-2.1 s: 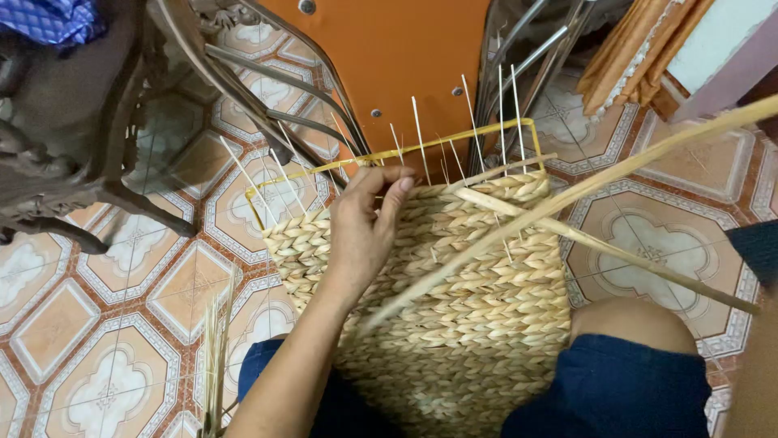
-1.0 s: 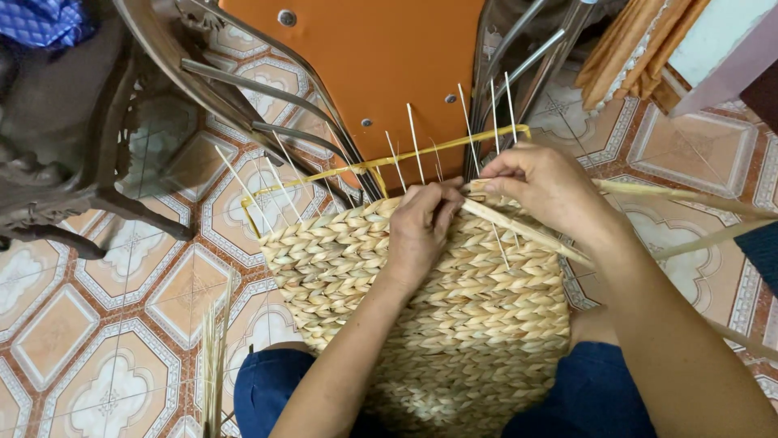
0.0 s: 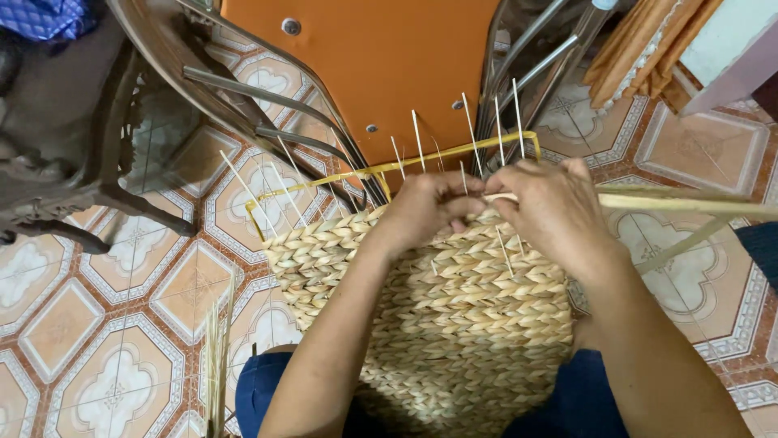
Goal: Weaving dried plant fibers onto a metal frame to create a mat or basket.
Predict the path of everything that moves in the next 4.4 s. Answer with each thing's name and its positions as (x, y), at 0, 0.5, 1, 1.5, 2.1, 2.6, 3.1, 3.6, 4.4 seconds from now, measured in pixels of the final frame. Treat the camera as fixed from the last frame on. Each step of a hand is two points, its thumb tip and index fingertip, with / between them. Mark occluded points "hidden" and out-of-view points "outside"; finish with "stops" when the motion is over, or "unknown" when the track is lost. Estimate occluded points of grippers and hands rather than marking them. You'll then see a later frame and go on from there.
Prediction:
long dried fiber strand: (669, 201) (645, 118) (669, 152) (665, 191) (629, 140) (612, 122) (693, 197) (658, 94) (685, 169)
shorter dried fiber strand: (681, 246) (694, 244) (586, 247) (695, 279) (671, 249) (659, 246) (700, 217) (645, 178) (692, 266)
left hand: (475, 204)/(480, 195) (477, 199)/(471, 198) (485, 195)/(487, 193) (470, 188)/(461, 173) (472, 176)/(465, 169) (470, 177)/(463, 174) (485, 182)/(491, 184) (494, 184)/(481, 189) (496, 187)/(493, 171)
right hand: (492, 212)/(494, 198) (492, 188)/(486, 178) (531, 187)/(528, 172) (526, 208)/(538, 193) (518, 222)/(539, 177) (511, 218)/(527, 170) (524, 208)/(528, 195) (657, 194)/(662, 168) (539, 169)/(527, 167)

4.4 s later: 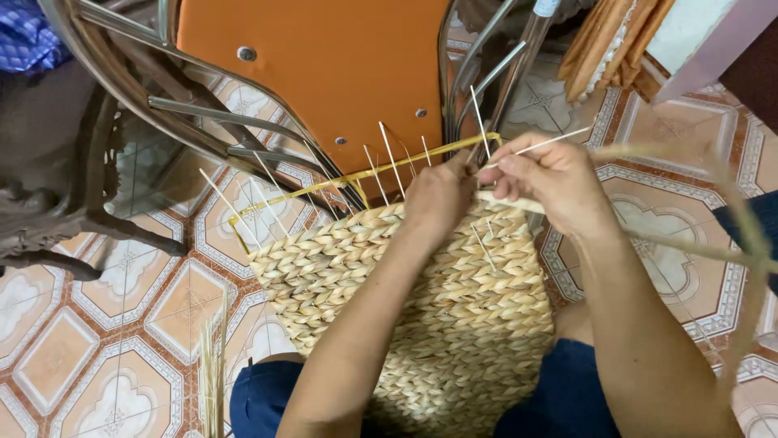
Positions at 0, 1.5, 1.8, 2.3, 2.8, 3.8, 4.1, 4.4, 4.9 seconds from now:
long dried fiber strand: (644, 151) (556, 77) (536, 76) (654, 164) (603, 155) (519, 103) (514, 110) (519, 91) (610, 68)
shorter dried fiber strand: (663, 243) (662, 258) (546, 222) (549, 230) (559, 233) (632, 163) (615, 175) (627, 169) (606, 202)
left hand: (471, 180)/(467, 165) (486, 170)/(475, 172) (488, 163)/(485, 167) (498, 171)/(507, 170) (487, 161)/(483, 156) (518, 188)/(497, 185) (513, 191)/(496, 187) (514, 193)/(499, 188) (505, 178)/(485, 166)
right hand: (507, 160)/(497, 159) (504, 171)/(505, 161) (507, 169)/(501, 164) (530, 177)/(543, 170) (516, 192)/(523, 174) (513, 162)/(511, 141) (511, 162)/(512, 144) (511, 164)/(508, 136) (517, 158)/(505, 150)

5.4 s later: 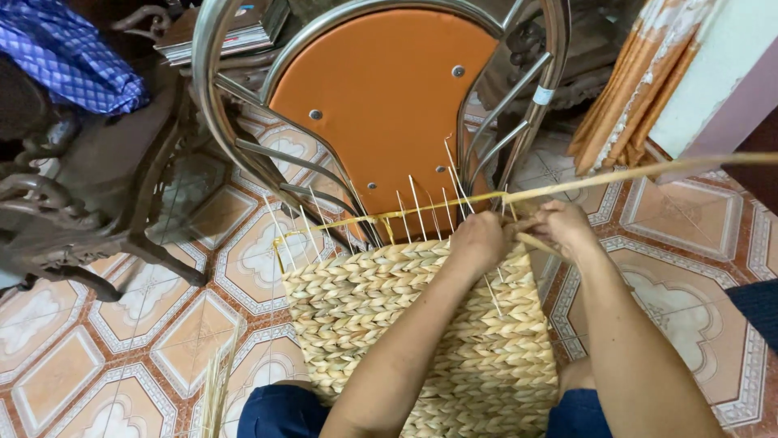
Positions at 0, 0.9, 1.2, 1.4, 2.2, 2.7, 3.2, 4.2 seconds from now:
woven fiber panel on yellow metal frame: (419, 335) (419, 339) (420, 340) (428, 339) (425, 346) (433, 343) (444, 339) (452, 323)
long dried fiber strand: (632, 174) (523, 212) (558, 205) (588, 214) (592, 219) (656, 189) (641, 219) (626, 216)
shorter dried fiber strand: (541, 246) (569, 255) (574, 251) (580, 253) (582, 267) (552, 260) (548, 265) hidden
left hand: (515, 230)/(507, 236) (504, 223)/(508, 221) (514, 231)/(509, 228) (515, 229)/(511, 228) (517, 236)/(515, 235) (476, 230)/(473, 213) (311, 307)/(317, 299) (320, 292)/(326, 281)
right hand: (532, 214)/(526, 213) (542, 209)/(529, 196) (597, 201)/(589, 194) (634, 218)/(618, 212) (602, 212)/(573, 235) (546, 213)/(541, 217) (548, 231)/(550, 226) (567, 211)/(567, 206)

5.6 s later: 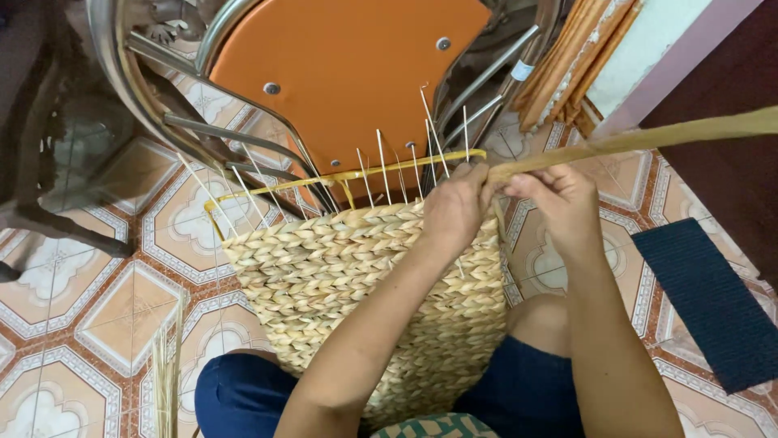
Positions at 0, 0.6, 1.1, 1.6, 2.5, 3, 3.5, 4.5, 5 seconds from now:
long dried fiber strand: (632, 139) (620, 216) (637, 199) (633, 203) (538, 325) (383, 70) (309, 211) (317, 263) (315, 323)
shorter dried fiber strand: (501, 219) (596, 178) hidden hidden (493, 197) (482, 282) (493, 279) (444, 140) (406, 186)
left hand: (494, 182)/(482, 176) (496, 170)/(492, 159) (480, 181)/(474, 165) (478, 172)/(476, 162) (469, 257)/(485, 246) (482, 200)/(477, 172) (463, 198)/(456, 186) (467, 189)/(453, 185) (464, 195)/(456, 188)
right hand: (518, 180)/(515, 169) (505, 185)/(504, 178) (505, 191)/(499, 186) (497, 198)/(490, 189) (501, 200)/(493, 178) (497, 182)/(495, 175) (493, 185)/(485, 181) (479, 180)/(475, 173) (473, 180)/(466, 181)

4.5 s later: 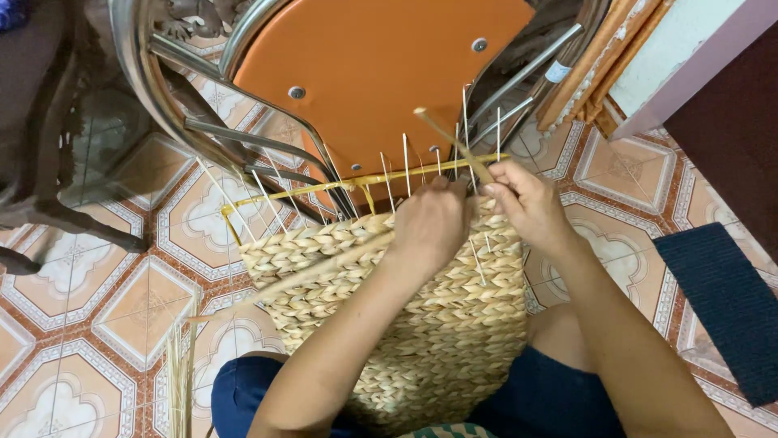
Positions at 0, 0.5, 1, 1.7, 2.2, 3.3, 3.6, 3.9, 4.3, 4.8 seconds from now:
woven fiber panel on yellow metal frame: (395, 307) (392, 309) (393, 305) (396, 308) (399, 307) (401, 306) (402, 306) (402, 300) (401, 301) (409, 298)
long dried fiber strand: (322, 268) (319, 328) (320, 320) (257, 105) (307, 253) (290, 288) (264, 361) (427, 228) (302, 303) (238, 88)
shorter dried fiber strand: (456, 144) (415, 190) hidden hidden hidden (445, 159) (452, 161) (429, 199) hidden hidden
left hand: (478, 197)/(464, 192) (475, 202)/(467, 195) (460, 231)/(463, 191) (455, 198)/(451, 188) (429, 201)/(425, 192) (452, 203)/(440, 201) (459, 202)/(450, 202) (414, 201)/(407, 200) (417, 231)/(428, 188) (445, 198)/(427, 197)
right hand: (490, 187)/(487, 179) (484, 186)/(476, 187) (486, 180)/(485, 173) (475, 186)/(476, 182) (470, 194)/(460, 192) (464, 188)/(465, 179) (470, 184)/(463, 178) (453, 198)/(448, 190) (472, 180)/(467, 176) (452, 191)/(452, 184)

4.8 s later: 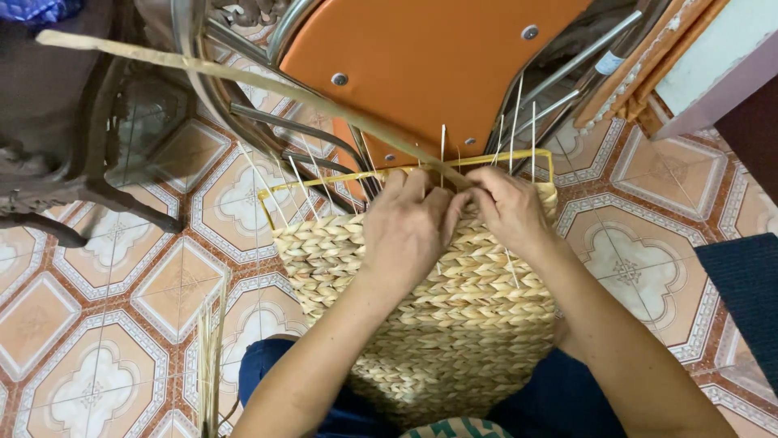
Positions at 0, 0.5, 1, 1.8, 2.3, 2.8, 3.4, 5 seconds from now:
long dried fiber strand: (261, 83) (414, 87) (309, 246) (313, 239) (316, 238) (322, 237) (332, 238) (391, 204)
left hand: (463, 195)/(445, 194) (460, 206)/(450, 206) (431, 206)/(418, 205) (425, 207)/(418, 197) (443, 231)/(423, 211) (448, 204)/(435, 197) (449, 220)/(439, 207) (202, 367)/(203, 360)

